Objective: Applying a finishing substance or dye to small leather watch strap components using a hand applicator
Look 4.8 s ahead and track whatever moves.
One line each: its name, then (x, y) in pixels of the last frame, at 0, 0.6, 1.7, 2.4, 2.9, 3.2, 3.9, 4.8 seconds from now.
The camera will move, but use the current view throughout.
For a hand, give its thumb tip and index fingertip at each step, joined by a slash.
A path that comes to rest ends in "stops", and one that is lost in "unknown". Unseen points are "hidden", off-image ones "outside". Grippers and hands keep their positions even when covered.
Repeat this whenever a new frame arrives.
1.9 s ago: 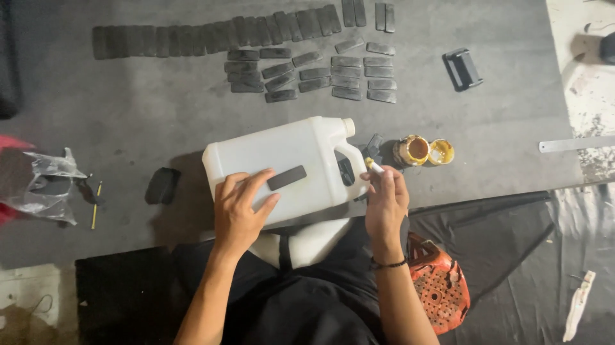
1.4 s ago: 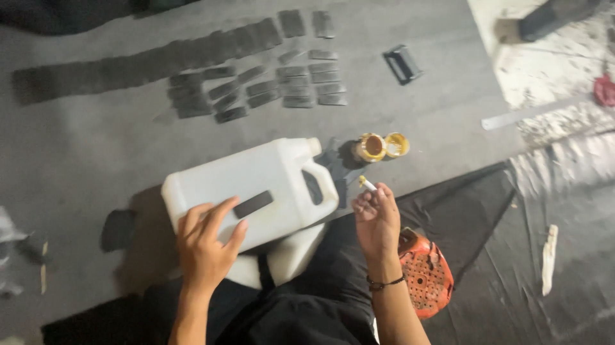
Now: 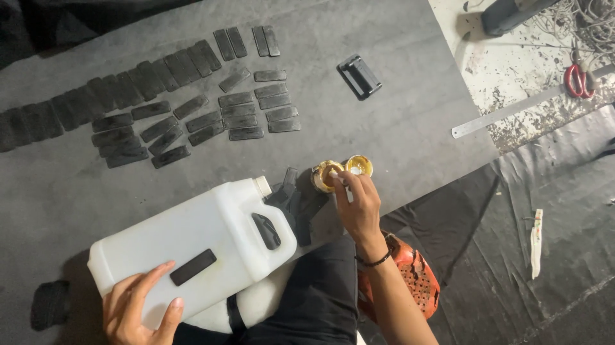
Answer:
white applicator stick with yellow tip: (340, 179) (349, 185) (276, 247) (204, 277) (197, 275) (197, 271) (194, 267) (206, 271)
left hand: (176, 292)/(168, 269) (177, 294)/(169, 268) (183, 292)/(171, 280) (178, 295)/(166, 284) stops
right hand: (336, 179)/(338, 175) (352, 189)/(354, 186) (287, 254)/(286, 240) (214, 278)/(201, 278) (210, 279)/(195, 281) (209, 274)/(194, 277) (206, 268)/(192, 269) (219, 271)/(206, 274)

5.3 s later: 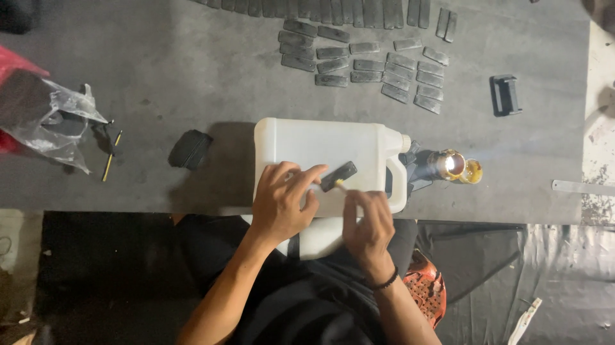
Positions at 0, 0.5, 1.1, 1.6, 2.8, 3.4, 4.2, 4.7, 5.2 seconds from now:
white applicator stick with yellow tip: (345, 189) (337, 197) (333, 188) (358, 205) (397, 189) (418, 186) (473, 173) (477, 171) (474, 182)
left hand: (312, 188)/(327, 170) (301, 191)/(323, 170) (300, 192)/(322, 168) (296, 188)/(311, 160) (306, 173)/(325, 148) (327, 183)/(339, 161) (334, 188)/(331, 163) (331, 187)/(329, 163) (333, 183)/(334, 166)
right hand: (353, 195)/(347, 193) (348, 199)/(340, 200) (339, 193)/(334, 192) (372, 210)/(368, 208) (406, 195)/(402, 192) (427, 198)/(426, 188) (477, 178)/(477, 175) (480, 174)/(480, 171) (481, 187)/(478, 184)

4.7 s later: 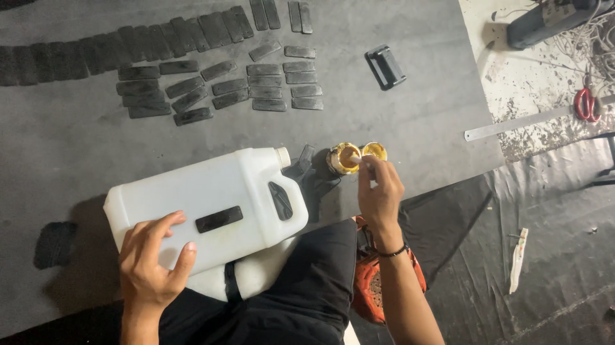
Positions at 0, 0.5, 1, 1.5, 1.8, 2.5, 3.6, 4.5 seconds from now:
white applicator stick with yellow tip: (359, 161) (360, 174) (387, 203) (228, 231) (225, 233) (238, 223) (202, 239) (208, 243)
left hand: (189, 243)/(180, 217) (184, 241)/(181, 221) (192, 244)/(188, 224) (190, 243)/(185, 226) (191, 243)/(187, 225) (190, 242)/(187, 223) (152, 245)/(157, 216) (155, 240)/(157, 215)
right hand: (363, 164)/(362, 160) (368, 177)/(365, 175) (401, 218)/(401, 213) (238, 236)/(232, 235) (235, 238)/(228, 238) (249, 225)/(242, 225) (211, 245)/(203, 247) (221, 246)/(212, 247)

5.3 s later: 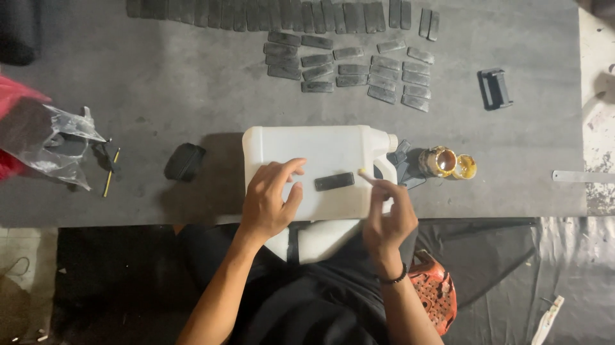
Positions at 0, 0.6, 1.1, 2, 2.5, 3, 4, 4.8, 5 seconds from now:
white applicator stick with yellow tip: (368, 178) (380, 182) (380, 178) (385, 181) (408, 180) (426, 182) (430, 186) (378, 175) (357, 182)
small black leather strip: (334, 181) (334, 181) (338, 179) (336, 173) (370, 119) (443, 50) stops
left hand: (298, 181)/(307, 162) (303, 204)/(299, 173) (309, 191)/(296, 162) (323, 180)/(310, 152) (358, 118)/(346, 92) (439, 43)/(436, 30) (437, 38)/(452, 28) (269, 172)/(273, 173) (200, 177)/(195, 171)
right hand: (382, 185)/(376, 183) (394, 188)/(390, 179) (395, 185)/(388, 177) (399, 187)/(394, 180) (424, 185)/(418, 179) (438, 188)/(433, 185) (444, 190)/(438, 188) (396, 179)/(391, 174) (374, 186)/(370, 182)

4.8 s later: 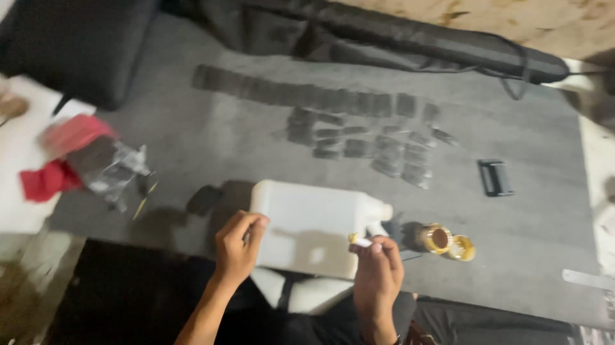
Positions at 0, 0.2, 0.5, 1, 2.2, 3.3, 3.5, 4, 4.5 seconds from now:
white applicator stick with yellow tip: (361, 241) (340, 244) (325, 254) (347, 259) (449, 238) (455, 242) (482, 248) (455, 257) (585, 285)
small black leather strip: hidden hidden (204, 203) (231, 209) (325, 231) stops
left hand: (261, 222)/(266, 223) (207, 217)/(205, 210) (198, 212)/(188, 202) (221, 219)/(216, 206) (316, 238)/(313, 226) (314, 238)/(314, 226) (314, 237)/(314, 225) (313, 237)/(312, 223) (306, 234)/(307, 223)
right hand: (377, 248)/(373, 242) (356, 251)/(352, 246) (340, 261)/(334, 258) (361, 267)/(357, 261) (453, 241)/(451, 239) (458, 240)/(455, 241) (496, 253)/(495, 249) (462, 261)/(461, 261) (608, 305)/(601, 294)

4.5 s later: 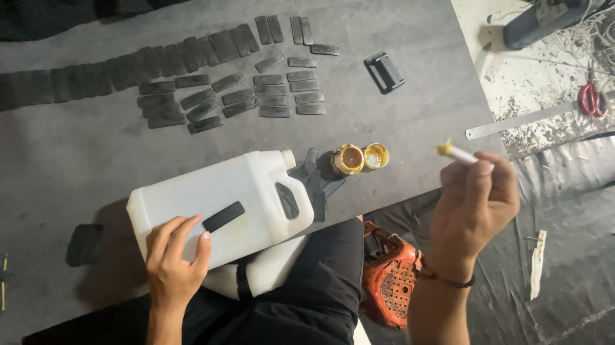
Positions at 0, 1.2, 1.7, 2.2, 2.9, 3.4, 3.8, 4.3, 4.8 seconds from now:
white applicator stick with yellow tip: (461, 155) (228, 222) (232, 218) (216, 225) (226, 210) (224, 211) (221, 229) (223, 225) (216, 234)
small black leather strip: (223, 217) (222, 219) (220, 218) (217, 219) (217, 219) (215, 220) (214, 220) (207, 224) (205, 224)
left hand: (202, 231)/(198, 219) (210, 235)/(198, 228) (212, 235)/(198, 232) (210, 236)/(198, 236) (211, 234)/(199, 233) (211, 234)/(199, 233) (211, 235)/(199, 233) (187, 240)/(197, 233) (171, 242)/(182, 231)
right hand: (483, 166)/(475, 158) (233, 225)/(237, 214) (239, 220)/(232, 219) (223, 230)/(212, 231) (235, 210)/(226, 209) (233, 212)/(223, 211) (231, 231)/(220, 231) (232, 230)/(225, 231) (226, 234)/(216, 237)

